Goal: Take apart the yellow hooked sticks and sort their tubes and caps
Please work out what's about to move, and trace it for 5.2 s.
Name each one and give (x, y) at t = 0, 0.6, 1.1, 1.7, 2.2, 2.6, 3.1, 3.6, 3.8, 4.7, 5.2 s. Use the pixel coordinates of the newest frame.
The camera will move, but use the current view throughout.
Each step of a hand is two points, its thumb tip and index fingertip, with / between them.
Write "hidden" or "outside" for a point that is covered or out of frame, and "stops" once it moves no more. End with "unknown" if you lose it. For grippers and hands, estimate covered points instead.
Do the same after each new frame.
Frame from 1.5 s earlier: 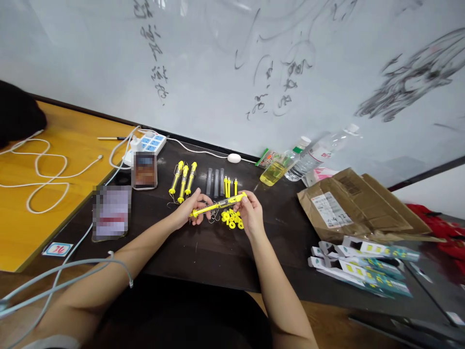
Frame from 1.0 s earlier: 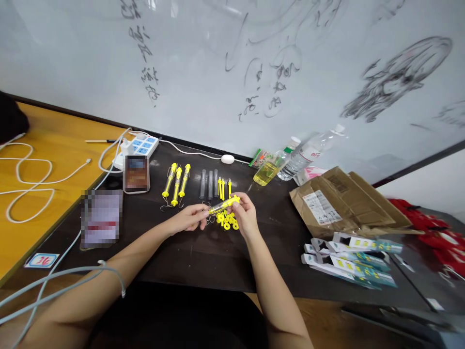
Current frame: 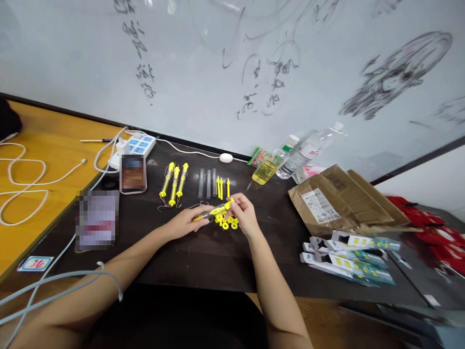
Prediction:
yellow stick inner rod with spring: (211, 213) (207, 210) (200, 206) (198, 204) (199, 203) (203, 206) (203, 206) (203, 206) (203, 206) (183, 235) (205, 220)
yellow top cap with ring: (228, 205) (229, 202) (212, 211) (227, 211) (243, 209) (235, 213) (248, 204) hidden hidden hidden hidden
clear plastic tube: (215, 211) (210, 209) (201, 205) (199, 202) (201, 202) (205, 205) (204, 205) (205, 205) (205, 205) (203, 216) (223, 206)
left hand: (208, 221)/(214, 209) (204, 220)/(207, 214) (209, 218)/(204, 214) (207, 211)/(205, 212) (207, 211)/(208, 207) (207, 213)/(208, 213) (207, 213)/(208, 213) (207, 213)/(208, 211) (207, 213)/(208, 212) (202, 203)/(207, 207) (210, 226)/(210, 223)
right hand: (230, 203)/(227, 202) (233, 199)/(230, 200) (215, 207)/(214, 210) (217, 209)/(220, 210) (233, 208)/(233, 208) (230, 215)/(229, 215) (252, 199)/(246, 203) (241, 207)/(238, 212) (241, 206)/(238, 211) (208, 212)/(206, 208) (232, 198)/(229, 198)

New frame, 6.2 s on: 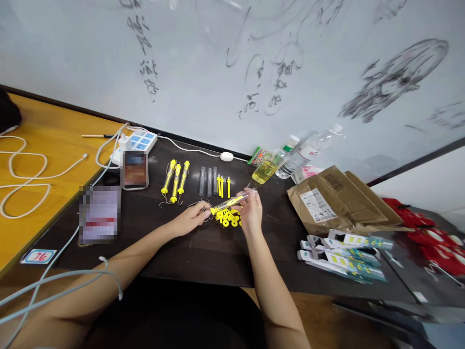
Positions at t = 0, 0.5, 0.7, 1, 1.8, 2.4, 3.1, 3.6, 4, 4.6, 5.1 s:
yellow stick inner rod with spring: (222, 206) (221, 207) (219, 209) (222, 208) (203, 195) (197, 186) (202, 215) (198, 221) (207, 210) (208, 213) (208, 215)
clear plastic tube: (240, 197) (237, 198) (253, 195) (251, 194) (212, 182) (191, 175) (199, 182) stops
small yellow end nut: hidden hidden hidden hidden hidden hidden (217, 199) (214, 206) (216, 208) (212, 213) (214, 214)
left hand: (211, 213)/(212, 214) (211, 212)/(217, 208) (208, 212)/(217, 205) (212, 212)/(215, 214) (201, 197)/(198, 205) (193, 192)/(191, 200) (209, 206)/(207, 214) (209, 206)/(210, 207) (209, 207)/(212, 207) (211, 212)/(211, 212) (211, 214)/(211, 214)
right hand: (251, 192)/(245, 191) (241, 195)/(234, 196) (254, 193)/(246, 194) (256, 192)/(248, 192) unknown

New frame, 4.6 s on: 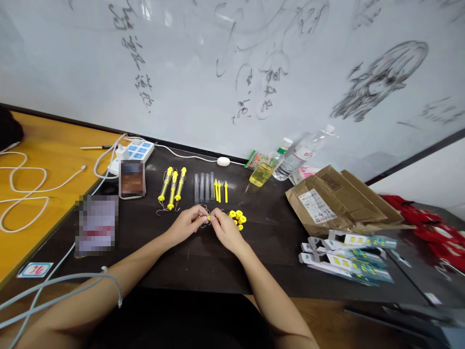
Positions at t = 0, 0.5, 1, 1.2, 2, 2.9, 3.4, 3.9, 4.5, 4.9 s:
yellow stick inner rod with spring: (205, 219) (205, 220) (200, 217) (201, 218) (200, 218) (201, 216) (193, 221) (222, 204) (224, 206) (210, 209)
small yellow end nut: (209, 218) (211, 219) (224, 210) (222, 209) (232, 215) hidden hidden hidden hidden hidden
yellow bottom cap: hidden hidden hidden hidden hidden hidden (190, 236) (212, 218) (214, 219) (221, 213)
left hand: (208, 217)/(208, 218) (207, 219)/(208, 220) (207, 217)/(206, 216) (207, 218)/(207, 216) (205, 216)/(208, 215) (202, 209)/(205, 209) (198, 203)/(199, 199) (207, 214)/(211, 215) (211, 221)/(213, 221) (200, 205)/(202, 208)
right hand: (212, 217)/(211, 223) (212, 219)/(216, 223) (222, 213)/(224, 214) (221, 211)/(224, 214) (234, 215)/(237, 221) (207, 223)/(210, 224) (192, 230)/(194, 231) (217, 210)/(217, 215) (220, 210)/(222, 213) (221, 212)/(224, 214)

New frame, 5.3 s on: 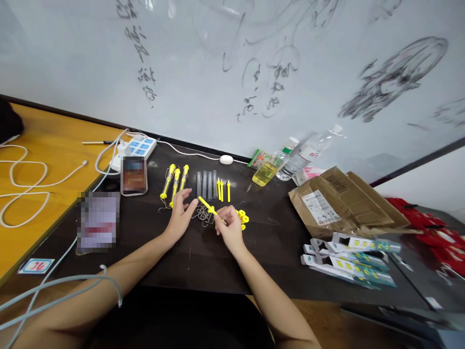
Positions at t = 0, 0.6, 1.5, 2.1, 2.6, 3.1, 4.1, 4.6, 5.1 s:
yellow stick inner rod with spring: (206, 204) (203, 208) (209, 217) (206, 215) (206, 213) (191, 197) (197, 209) (224, 204) (214, 209)
yellow bottom cap: (211, 209) (206, 205) (213, 215) (210, 213) (208, 211) (204, 214) (195, 220) (216, 210) (232, 212)
left hand: (196, 201)/(193, 193) (204, 206)/(206, 214) (212, 218)/(209, 224) (208, 215)/(206, 222) (207, 214)/(203, 220) (194, 200)/(192, 206) (200, 201)/(201, 205) (210, 216)/(209, 214) (201, 203)/(199, 208)
right hand: (215, 215)/(222, 218) (213, 220)/(212, 216) (214, 220)/(212, 220) (213, 220)/(211, 224) (212, 216)/(213, 223) (213, 215)/(215, 222) (196, 221)/(200, 219) (210, 212)/(215, 210) (233, 207)/(234, 211)

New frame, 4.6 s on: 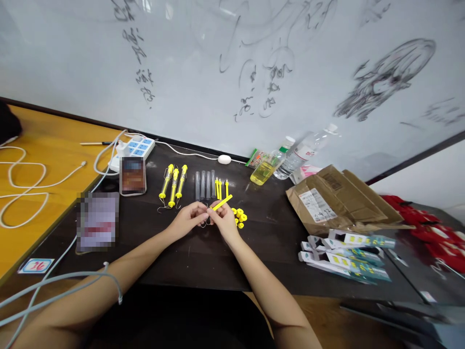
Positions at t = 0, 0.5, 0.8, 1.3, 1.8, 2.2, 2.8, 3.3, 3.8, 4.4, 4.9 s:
yellow stick inner rod with spring: (222, 203) (213, 208) (210, 210) (228, 189) stops
yellow bottom cap: (214, 208) (230, 211) (228, 216) hidden hidden hidden hidden hidden hidden hidden hidden
left hand: (209, 214)/(208, 213) (199, 202)/(197, 207) (198, 202)/(194, 210) (195, 200)/(199, 199) (205, 215)/(207, 219) (206, 217)/(207, 222) (202, 213)/(203, 219) (129, 201)/(123, 189) (130, 201)/(124, 188) (128, 201)/(123, 190) (170, 197)/(169, 187)
right hand: (208, 211)/(213, 209) (230, 206)/(232, 209) (226, 213)/(225, 215) (226, 195)/(227, 202) (230, 188)/(233, 194) (237, 193)/(235, 201) (222, 205)/(223, 213) stops

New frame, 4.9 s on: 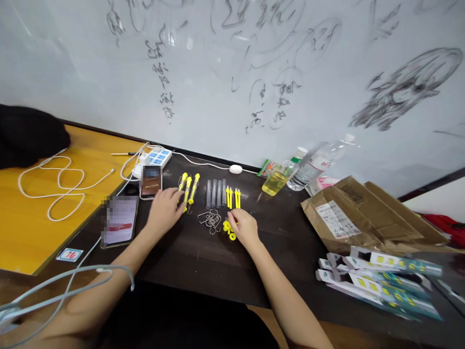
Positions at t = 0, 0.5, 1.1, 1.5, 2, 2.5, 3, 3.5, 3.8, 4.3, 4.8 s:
yellow hooked stick with clear tube: (194, 188) (194, 188) (194, 188) (194, 188) (194, 188) (194, 188) (194, 187) (195, 180) (213, 187) (217, 217) (207, 222)
left hand: (183, 202)/(183, 193) (194, 199)/(193, 193) (181, 197)/(180, 190) (140, 204)/(142, 195) (145, 204)/(148, 191) (181, 199)/(183, 189) (198, 202)/(196, 194) (182, 187)/(186, 182) (195, 192)/(202, 189) (209, 208)/(215, 210) (219, 224)/(220, 220)
right hand: (230, 214)/(231, 222) (229, 215)/(231, 222) (229, 214)/(231, 222) (228, 215)/(231, 224) (228, 215)/(231, 223) (230, 214)/(232, 222) (228, 215)/(230, 223) (230, 214)/(230, 222) (241, 208)/(236, 203) (243, 206)/(238, 208) (224, 217)/(224, 219)

